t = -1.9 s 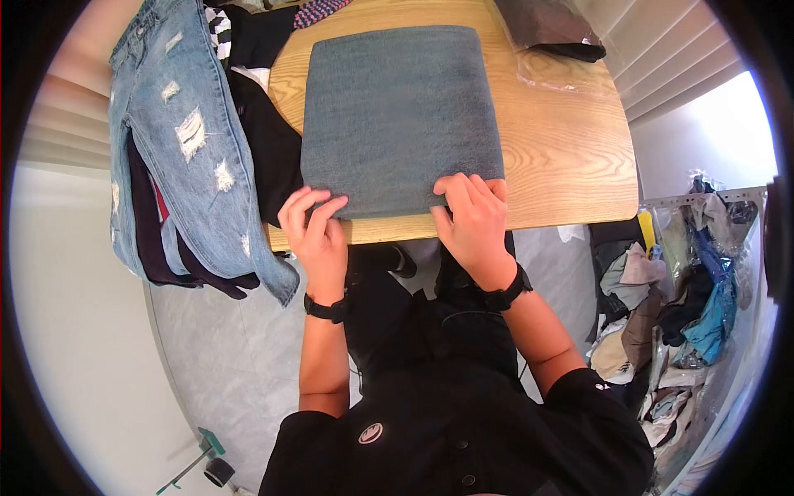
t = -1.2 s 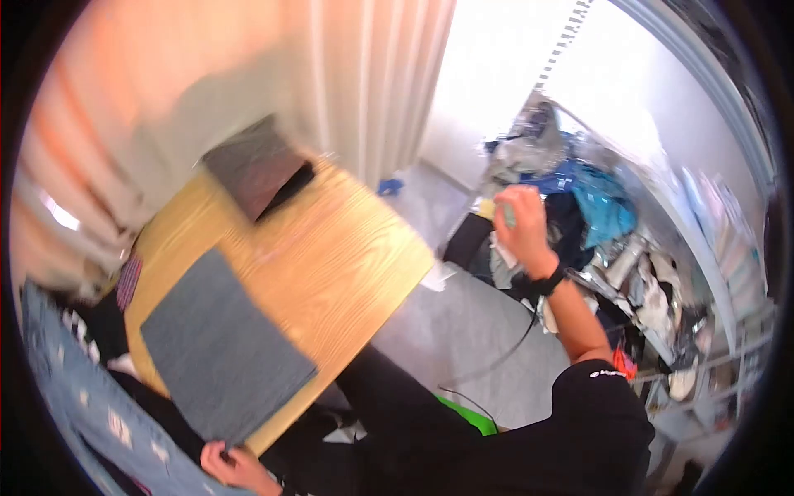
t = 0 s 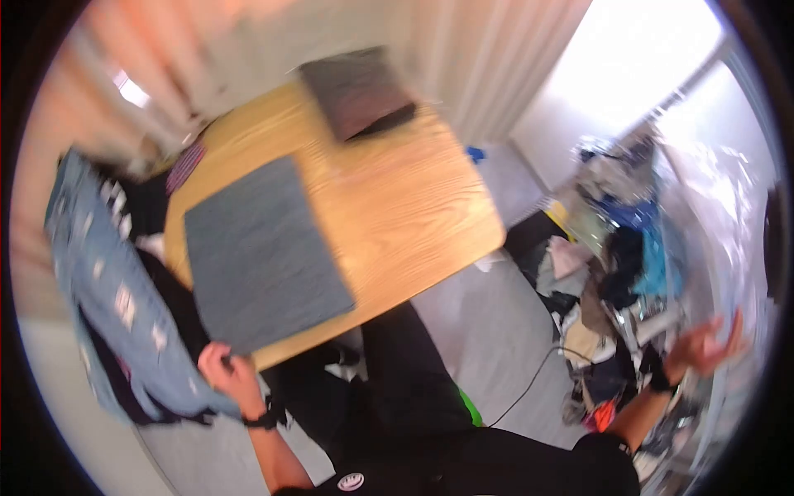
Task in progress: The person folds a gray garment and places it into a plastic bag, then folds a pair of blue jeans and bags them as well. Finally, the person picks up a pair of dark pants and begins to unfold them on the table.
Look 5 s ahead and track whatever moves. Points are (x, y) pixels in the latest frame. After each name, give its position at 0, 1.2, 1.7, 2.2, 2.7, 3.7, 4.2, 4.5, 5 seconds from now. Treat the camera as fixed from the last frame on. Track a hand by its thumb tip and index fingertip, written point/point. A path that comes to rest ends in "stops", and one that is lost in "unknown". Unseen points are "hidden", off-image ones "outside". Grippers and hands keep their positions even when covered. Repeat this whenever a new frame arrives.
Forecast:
folded gray-blue jeans: (263, 257) (254, 304) (306, 360) (318, 381) (324, 386) (371, 354) (362, 360) (356, 343) (363, 328)
clear plastic bag: (707, 223) (250, 219) (250, 219) (250, 219) (250, 219) (287, 194) (282, 195) (256, 197) (200, 198)
left hand: (233, 358)/(229, 349) (242, 398)/(234, 394) (273, 420)/(271, 391) (240, 399)/(255, 376) (318, 367)/(328, 346) (303, 278)/(305, 253) (279, 261)/(279, 250) (268, 277)/(264, 261) (247, 292)/(243, 271)
right hand: (726, 306)/(739, 308) (349, 289)/(361, 249) (368, 359)/(362, 335) (366, 407)/(336, 379) (362, 429)/(318, 348) (399, 336)/(355, 338) (378, 328)/(344, 331) (373, 307)/(333, 314) (372, 298)/(340, 304)

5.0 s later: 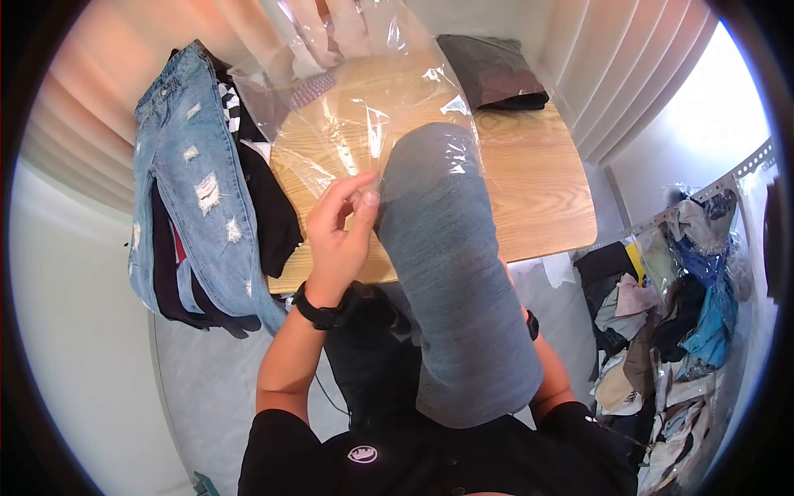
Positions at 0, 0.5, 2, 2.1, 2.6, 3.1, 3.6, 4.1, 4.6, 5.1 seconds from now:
folded gray-blue jeans: (457, 275) (461, 263) (401, 251) (402, 251) (386, 257) (395, 276) (394, 279) (397, 317) (362, 340) (358, 339)
clear plastic bag: (360, 93) (441, 112) (349, 140) (338, 145) (319, 154) (368, 126) (370, 123) (378, 169) (343, 174) (356, 179)
left hand: (370, 194)/(374, 175) (368, 217)/(373, 202) (378, 264)/(381, 230) (374, 263)/(388, 231) (403, 310)/(420, 298) (333, 191)/(328, 178) (389, 202)/(366, 180) (334, 208)/(335, 184) (308, 177)/(299, 159) (303, 185)/(303, 164)
right hand: (477, 248)/(440, 248) (498, 256)/(453, 249) (404, 280)/(422, 195) (404, 280)/(419, 196) (404, 298)/(413, 211) (403, 301)/(427, 222) (388, 293)/(413, 210) (430, 349)/(417, 278) (406, 377)/(376, 302) (399, 378)/(369, 301)

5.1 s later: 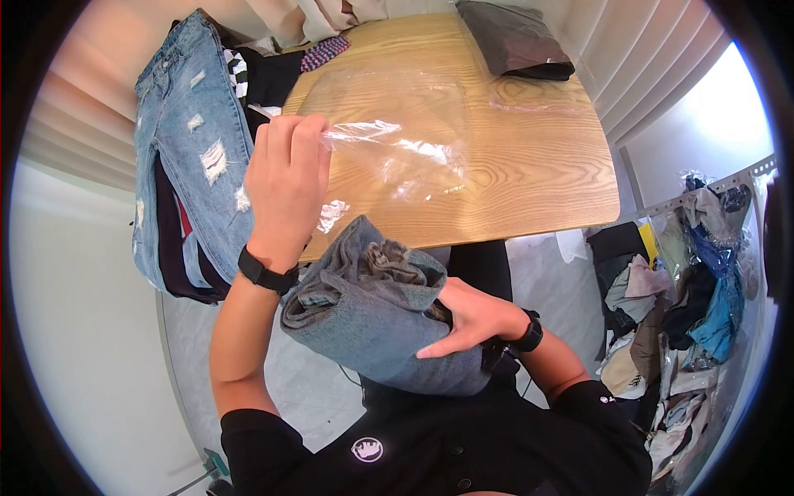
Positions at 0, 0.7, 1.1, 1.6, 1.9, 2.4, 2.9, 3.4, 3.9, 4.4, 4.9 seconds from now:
folded gray-blue jeans: (382, 314) (401, 272) (423, 248) (423, 230) (446, 226) (445, 231) (398, 278) (383, 282) (438, 252) (450, 182) (421, 153)
clear plastic bag: (385, 139) (461, 132) (435, 96) (479, 94) (479, 94) (485, 95) (446, 136) (453, 145) (432, 129) (471, 163) (437, 140)
left hand: (322, 146)/(324, 122) (335, 192)/(324, 166) (353, 218)/(379, 183) (351, 153)/(340, 90) (374, 169)/(402, 112) (382, 135)/(396, 113) (358, 118)/(340, 122) (387, 149)/(352, 132) (410, 243)/(456, 207) (478, 385)/(527, 383) (365, 191)/(414, 176)
right hand: (424, 355)/(394, 273) (426, 321)/(434, 255) (425, 277)/(461, 214) (429, 256)/(471, 186) (451, 250)/(487, 190) (456, 280)/(476, 213) (440, 330)/(438, 259) (418, 339)/(416, 265) (429, 269)/(462, 219) (466, 198)/(488, 147) (428, 131)/(469, 80)

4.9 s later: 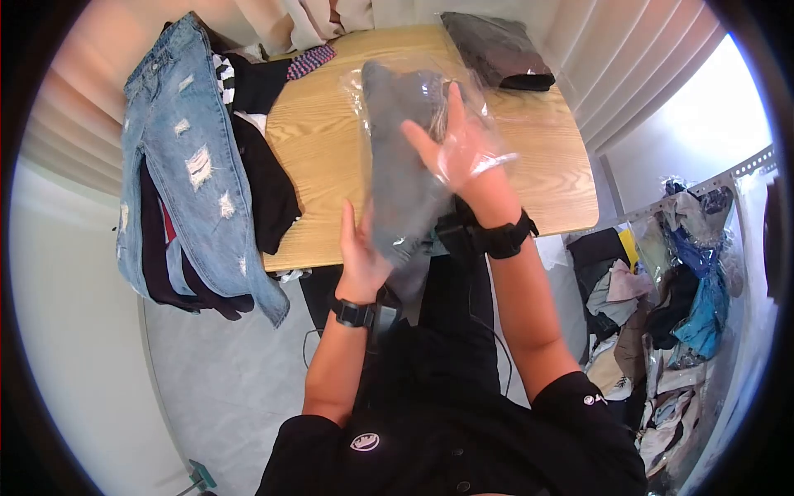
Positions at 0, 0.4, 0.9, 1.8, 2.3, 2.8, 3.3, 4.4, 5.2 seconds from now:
folded gray-blue jeans: (403, 161) (397, 168) (395, 155) (378, 176) (369, 178) (360, 173) (358, 176) (364, 164) (375, 155)
clear plastic bag: (419, 149) (406, 158) (387, 143) (378, 166) (369, 166) (359, 166) (355, 170) (363, 167) (375, 167)
left hand: (348, 199)/(397, 184) (335, 210)/(379, 189) (296, 252)/(380, 176) (376, 278)/(355, 252) (375, 243)/(372, 226) (360, 264)/(360, 246) (339, 252)/(339, 239) (343, 225)/(294, 202) (349, 191)/(303, 192)
right hand: (411, 140)/(452, 91) (415, 217)/(444, 166) (437, 231)/(447, 181) (416, 221)/(398, 221) (411, 229)/(393, 226) (386, 221)/(373, 213) (389, 226)/(386, 219) (384, 293)/(379, 265) (381, 252)/(377, 224)

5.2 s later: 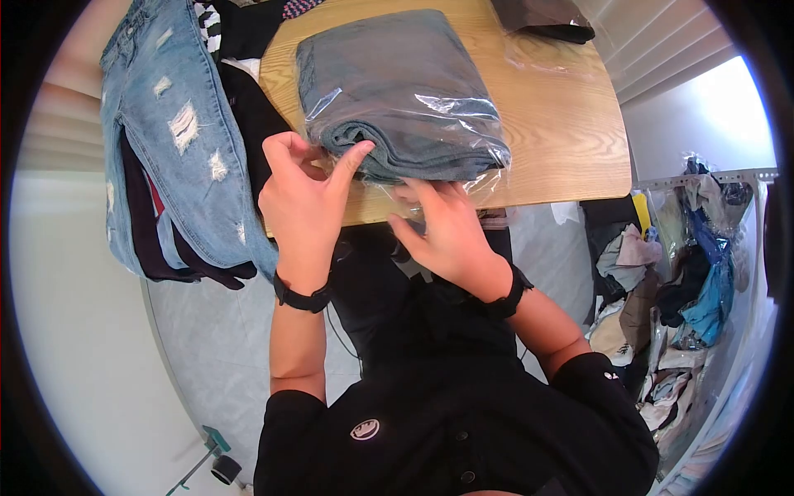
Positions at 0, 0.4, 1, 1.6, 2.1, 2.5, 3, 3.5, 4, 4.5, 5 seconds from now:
folded gray-blue jeans: (399, 99) (401, 101) (404, 106) (403, 121) (400, 127) (401, 121) (421, 110) stops
clear plastic bag: (402, 114) (404, 115) (407, 121) (406, 132) (404, 147) (403, 137) (421, 129) stops
left hand: (368, 143)/(309, 146) (370, 151)/(319, 163) (374, 159)/(324, 162) (361, 217)/(310, 184) (322, 257)/(299, 226) (356, 222)/(320, 196) (331, 220)/(318, 201) (327, 257)/(311, 249) (383, 234)/(394, 219) (417, 258)/(422, 246) (425, 239)/(420, 212)
right hand: (405, 215)/(401, 181) (403, 228)/(391, 220) (382, 206)/(373, 179) (394, 266)/(371, 255) (511, 194)/(512, 182) (516, 202)/(522, 185) (519, 212)/(523, 198) (514, 251)/(515, 223) (457, 307)/(431, 238) (447, 278)/(461, 209) (425, 261)/(440, 198)

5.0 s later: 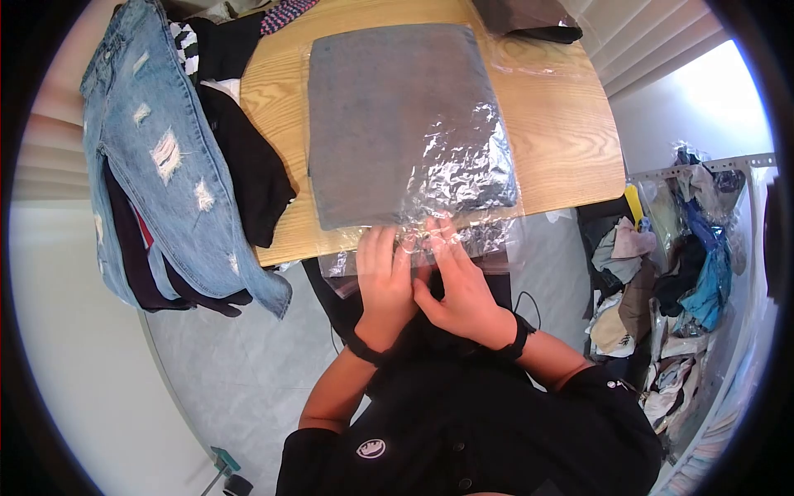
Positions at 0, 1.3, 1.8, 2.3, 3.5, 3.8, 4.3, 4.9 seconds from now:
left hand: (422, 258)/(414, 232) (419, 243)/(388, 209) (407, 243)/(379, 210) (407, 242)/(391, 206) (392, 195)/(410, 207) (387, 203)/(418, 215) (402, 191)/(426, 197) (398, 198)/(413, 208)
right hand: (423, 281)/(434, 218) (452, 253)/(451, 211) (450, 246)/(450, 195) (440, 231)/(444, 186) (432, 240)/(436, 188) (439, 247)/(442, 197) (457, 228)/(459, 188) (484, 193)/(476, 189)

